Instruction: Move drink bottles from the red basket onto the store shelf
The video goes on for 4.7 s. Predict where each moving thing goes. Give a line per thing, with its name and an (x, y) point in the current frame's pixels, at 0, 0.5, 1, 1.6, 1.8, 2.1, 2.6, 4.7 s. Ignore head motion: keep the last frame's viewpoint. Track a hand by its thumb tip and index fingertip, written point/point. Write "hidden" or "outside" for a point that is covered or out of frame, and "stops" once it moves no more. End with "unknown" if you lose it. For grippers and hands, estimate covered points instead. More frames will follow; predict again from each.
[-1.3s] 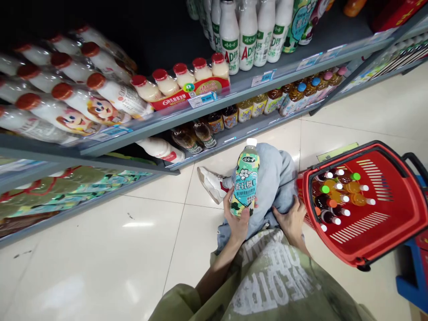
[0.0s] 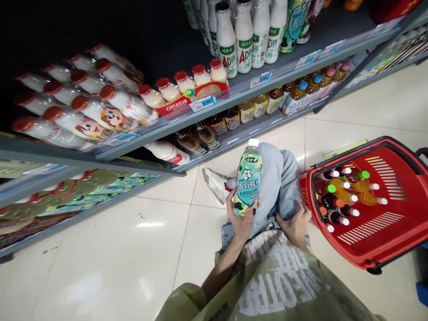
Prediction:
green and teal labeled drink bottle: (248, 179) (248, 179) (247, 179) (248, 179) (248, 179) (252, 181) hidden (272, 184)
right hand: (278, 211)/(295, 201) (278, 209)/(295, 200) (278, 209)/(295, 200) (277, 208)/(296, 199) (277, 209)/(297, 199) (278, 209)/(296, 199) (278, 209)/(296, 199) (285, 171)/(253, 174)

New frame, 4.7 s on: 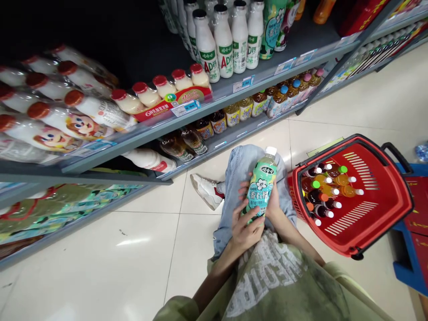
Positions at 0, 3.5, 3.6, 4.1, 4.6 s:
green and teal labeled drink bottle: (261, 185) (281, 27) (283, 25) (287, 19) (287, 19)
left hand: (260, 218)/(263, 219) (247, 214)/(258, 220) (247, 214)/(257, 220) (250, 210)/(258, 215) (259, 211)/(266, 217)
right hand: (272, 172)/(242, 177) (272, 59)/(288, 42) (276, 62)/(292, 45) (361, 181)/(363, 181) (319, 196)/(324, 190)

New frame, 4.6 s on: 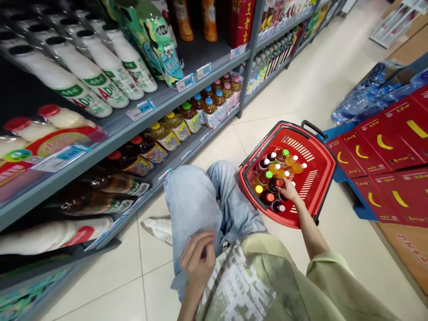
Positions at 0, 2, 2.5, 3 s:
grape juice bottle with white cap: (281, 190) (309, 150) hidden (95, 212)
right hand: (277, 187)/(279, 180) (315, 124)/(318, 119) unknown

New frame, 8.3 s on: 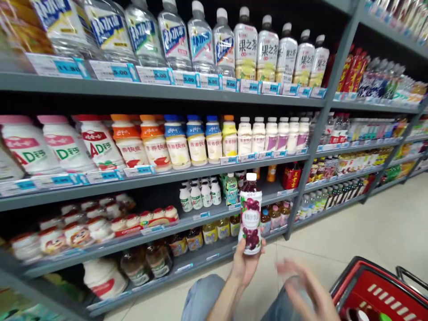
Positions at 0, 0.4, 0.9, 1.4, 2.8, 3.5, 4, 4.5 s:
grape juice bottle with white cap: (251, 215) (264, 212) (244, 207) (260, 217) (272, 211) (274, 215) (269, 216) (269, 213)
left hand: (245, 236)/(255, 229) (256, 226)/(256, 212) (253, 224)/(253, 217) (258, 217)/(261, 218) (264, 220)/(265, 223) (258, 224)/(271, 238) (254, 224)/(257, 226) (264, 222)/(262, 224)
right hand: (276, 253)/(278, 234) (258, 207)/(255, 202) (244, 201)/(239, 209) (268, 204)/(255, 214) (284, 201)/(273, 200) (287, 200)/(276, 198) (280, 200)/(272, 201) (285, 201)/(273, 199)

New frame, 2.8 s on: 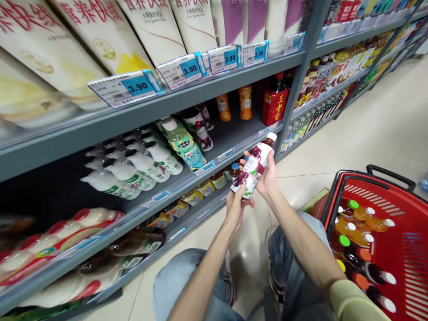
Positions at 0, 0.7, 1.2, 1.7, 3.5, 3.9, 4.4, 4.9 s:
grape juice bottle with white cap: (253, 167) (258, 171) (251, 173) (248, 169) (220, 137) (214, 124) (209, 116) (206, 115)
left hand: (246, 184)/(248, 183) (239, 187)/(258, 197) (233, 188)/(238, 187) (246, 185)/(243, 184) (261, 229)/(263, 219) (255, 227)/(258, 221) (247, 222)/(250, 218) (243, 223)/(247, 219)
right hand: (269, 148)/(252, 151) (273, 147)/(256, 148) (264, 150)/(252, 154) (270, 148)/(253, 149) (223, 139)/(236, 127) (216, 133)/(228, 118) (213, 131)/(219, 120) (211, 135)/(214, 121)

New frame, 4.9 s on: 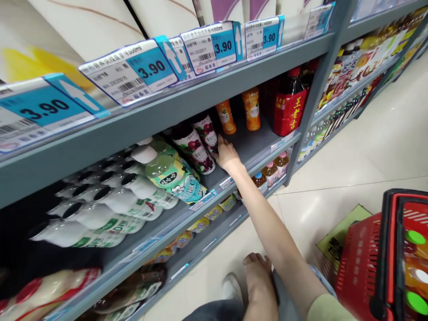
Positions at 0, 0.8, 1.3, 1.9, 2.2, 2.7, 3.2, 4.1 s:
left hand: (262, 270)/(266, 259) (257, 271)/(264, 259) (261, 271)/(265, 261) (262, 273)/(266, 261) (270, 277)/(275, 264) (300, 273)/(295, 248) (290, 271)/(282, 242) (291, 289)/(282, 259)
right hand: (215, 153)/(218, 136) (214, 154)/(217, 140) (215, 153)/(220, 139) (217, 155)/(224, 138) (222, 155)/(231, 135) (276, 158)/(281, 144) outside/(385, 314) unknown

